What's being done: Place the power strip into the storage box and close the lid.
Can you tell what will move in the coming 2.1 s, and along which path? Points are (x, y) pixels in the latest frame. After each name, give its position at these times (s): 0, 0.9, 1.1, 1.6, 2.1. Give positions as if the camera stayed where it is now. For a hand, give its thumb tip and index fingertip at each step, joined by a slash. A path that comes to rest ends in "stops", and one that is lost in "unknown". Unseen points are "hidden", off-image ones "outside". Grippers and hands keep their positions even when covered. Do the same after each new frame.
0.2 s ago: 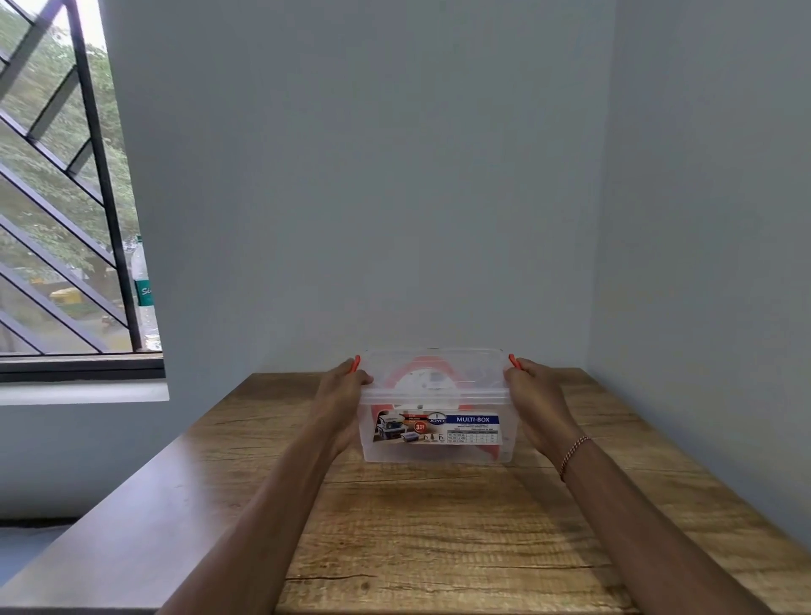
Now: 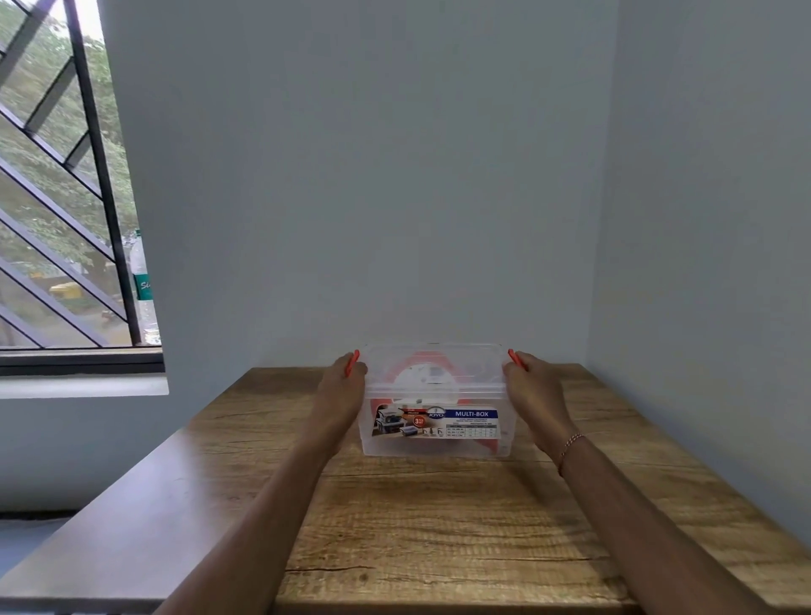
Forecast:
clear plastic storage box with red latches: (436, 401) (514, 376) (538, 365) (555, 351) (555, 349)
left hand: (364, 363)/(357, 354) (502, 392)/(497, 351) (527, 381)/(521, 344) (546, 364)/(541, 333) (548, 371)/(538, 327)
right hand: (513, 362)/(508, 368) (531, 396)/(524, 341) (555, 385)/(547, 336) (571, 373)/(564, 329) (565, 371)/(563, 326)

